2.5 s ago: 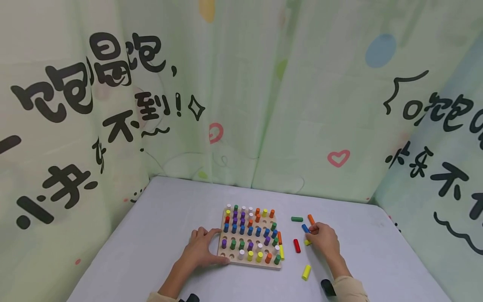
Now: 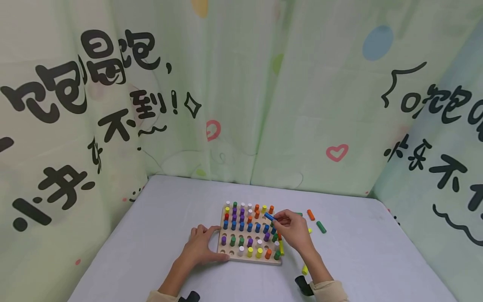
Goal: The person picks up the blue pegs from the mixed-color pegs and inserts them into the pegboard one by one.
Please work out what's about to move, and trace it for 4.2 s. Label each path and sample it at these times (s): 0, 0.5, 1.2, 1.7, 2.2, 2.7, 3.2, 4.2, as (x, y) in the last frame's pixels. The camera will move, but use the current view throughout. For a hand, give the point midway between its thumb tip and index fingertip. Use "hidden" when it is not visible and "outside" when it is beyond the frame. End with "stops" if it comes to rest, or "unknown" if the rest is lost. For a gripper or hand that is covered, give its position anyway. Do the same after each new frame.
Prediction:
blue wooden peg: (269, 216) (256, 220) (238, 224) (232, 231) (228, 234) (226, 232) stops
right hand: (279, 219) (266, 222) (252, 225) (244, 228) (237, 228) (235, 227) (233, 228) (267, 242)

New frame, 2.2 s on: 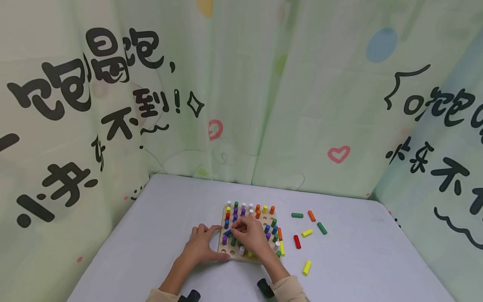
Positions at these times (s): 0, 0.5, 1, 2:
right hand: (238, 227) (236, 227) (234, 228) (268, 242)

